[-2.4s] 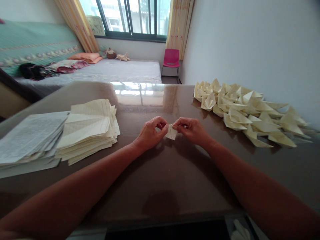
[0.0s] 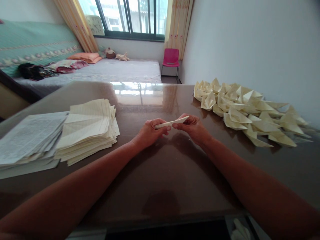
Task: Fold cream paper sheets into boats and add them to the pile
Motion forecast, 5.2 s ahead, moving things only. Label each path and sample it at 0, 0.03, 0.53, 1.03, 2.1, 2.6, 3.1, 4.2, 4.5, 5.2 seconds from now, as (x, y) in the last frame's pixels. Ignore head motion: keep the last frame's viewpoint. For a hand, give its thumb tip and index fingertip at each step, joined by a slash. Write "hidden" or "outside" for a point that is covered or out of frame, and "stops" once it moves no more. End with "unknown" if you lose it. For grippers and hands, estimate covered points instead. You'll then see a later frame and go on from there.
cream paper boat: (171, 123) (171, 123) (172, 124) (169, 130) (176, 136) (186, 103) (319, 110) (316, 135) outside outside
left hand: (171, 128)/(169, 130) (171, 128)/(170, 131) (171, 129)/(168, 137) (165, 135)/(166, 126) (169, 139)/(174, 141) (165, 125)/(166, 114) (164, 125)/(164, 120) (163, 124)/(164, 123) (163, 124)/(164, 123) (165, 130)/(168, 128)
right hand: (174, 126)/(179, 126) (174, 127)/(178, 126) (174, 127)/(174, 125) (178, 130)/(177, 127) (178, 137)/(179, 139) (189, 108)/(187, 107) outside/(314, 115) outside outside (191, 129)/(186, 126)

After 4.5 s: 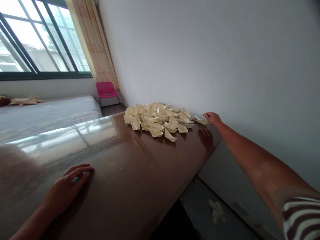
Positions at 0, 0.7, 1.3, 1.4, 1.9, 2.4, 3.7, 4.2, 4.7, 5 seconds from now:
left hand: (88, 173)/(93, 169) (90, 179)/(98, 174) outside outside outside outside outside outside outside outside
right hand: (204, 116)/(204, 116) (122, 160)/(117, 160) (113, 162)/(110, 161) stops

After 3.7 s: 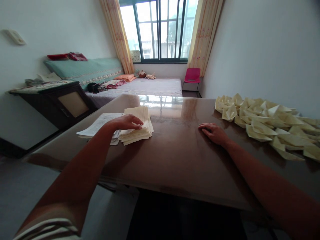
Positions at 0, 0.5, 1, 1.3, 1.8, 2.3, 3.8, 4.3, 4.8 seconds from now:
left hand: (142, 129)/(142, 126) (140, 127)/(140, 127) (139, 124)/(138, 124) (139, 124)/(137, 125) (144, 131)/(145, 131) stops
right hand: (203, 130)/(199, 128) (203, 130)/(199, 128) (203, 130)/(199, 128) (203, 130)/(199, 128) (193, 126)/(191, 127) (148, 110)/(147, 106) (145, 110)/(142, 109) (146, 109)/(148, 113) (148, 113)/(148, 111)

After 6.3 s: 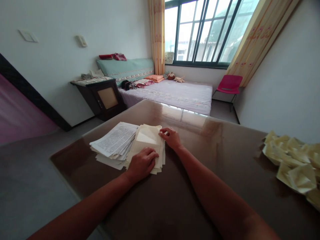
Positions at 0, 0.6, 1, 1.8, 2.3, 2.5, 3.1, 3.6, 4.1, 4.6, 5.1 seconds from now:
creased cream paper sheet: (147, 142) (147, 142) (145, 142) (185, 170) (210, 178) (209, 177) (212, 183) (205, 179) (210, 169) (217, 176) (215, 161)
cream paper sheet with writing: hidden hidden hidden hidden hidden hidden (203, 205) (152, 146) stops
left hand: (154, 159)/(158, 158) (154, 159)/(158, 158) (154, 160)/(158, 158) (179, 143)/(180, 145) (191, 150)/(194, 151) (186, 146)/(191, 148) (189, 153)/(183, 154) (145, 130)/(141, 130) (184, 166)/(200, 156) (199, 168)/(212, 169) (200, 171)/(208, 168)
right hand: (160, 133)/(160, 131) (157, 137)/(158, 132) (157, 136)/(158, 132) (197, 146)/(195, 148) (202, 148)/(198, 148) (202, 149)/(198, 149) (201, 153)/(196, 146) (201, 150)/(198, 152) (212, 149)/(210, 150) (224, 156)/(221, 150) (231, 183)/(222, 169)

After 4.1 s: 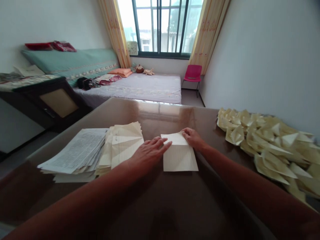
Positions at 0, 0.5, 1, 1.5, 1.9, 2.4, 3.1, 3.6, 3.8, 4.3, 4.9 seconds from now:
creased cream paper sheet: (178, 151) (185, 155) (181, 144) (181, 142) (180, 145) (179, 144) (179, 143) (179, 142) (179, 142) (178, 141) (181, 144)
left hand: (159, 155)/(170, 142) (172, 152)/(183, 150) (174, 155)/(180, 150) (174, 145)/(170, 154) (173, 148)/(169, 155) (171, 146)/(168, 146) (184, 166)/(186, 152) (176, 156)/(178, 152) (172, 153)/(176, 150) (172, 149)/(176, 146) (171, 150)/(176, 146)
right hand: (181, 134)/(180, 135) (190, 136)/(188, 132) (197, 156)/(189, 148) (191, 144)/(191, 146) (189, 145)/(188, 135) (188, 143)/(186, 143) (189, 143)/(187, 142) (188, 155)/(187, 151) (186, 154)/(186, 150) (183, 150)/(184, 152) (187, 152)/(183, 152)

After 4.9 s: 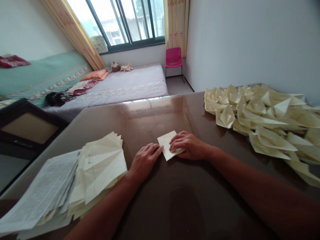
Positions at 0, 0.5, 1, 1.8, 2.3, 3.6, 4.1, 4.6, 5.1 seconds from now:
creased cream paper sheet: (169, 145) (168, 143) (166, 143) (166, 143) (166, 143) (167, 143) (164, 144) (165, 136) (162, 142)
left hand: (159, 155)/(164, 149) (157, 158)/(165, 156) (157, 157)/(163, 154) (165, 161)/(167, 149) (166, 160)/(167, 153) (165, 159)/(167, 154) (165, 158)/(166, 157) (160, 155)/(165, 145) (157, 153)/(161, 143)
right hand: (177, 153)/(172, 154) (174, 141)/(173, 141) (171, 136)/(172, 137) (170, 136)/(172, 136) (170, 136)/(172, 136) (182, 149)/(181, 151) (169, 147)/(166, 136) (172, 134)/(168, 130) (169, 134)/(167, 129)

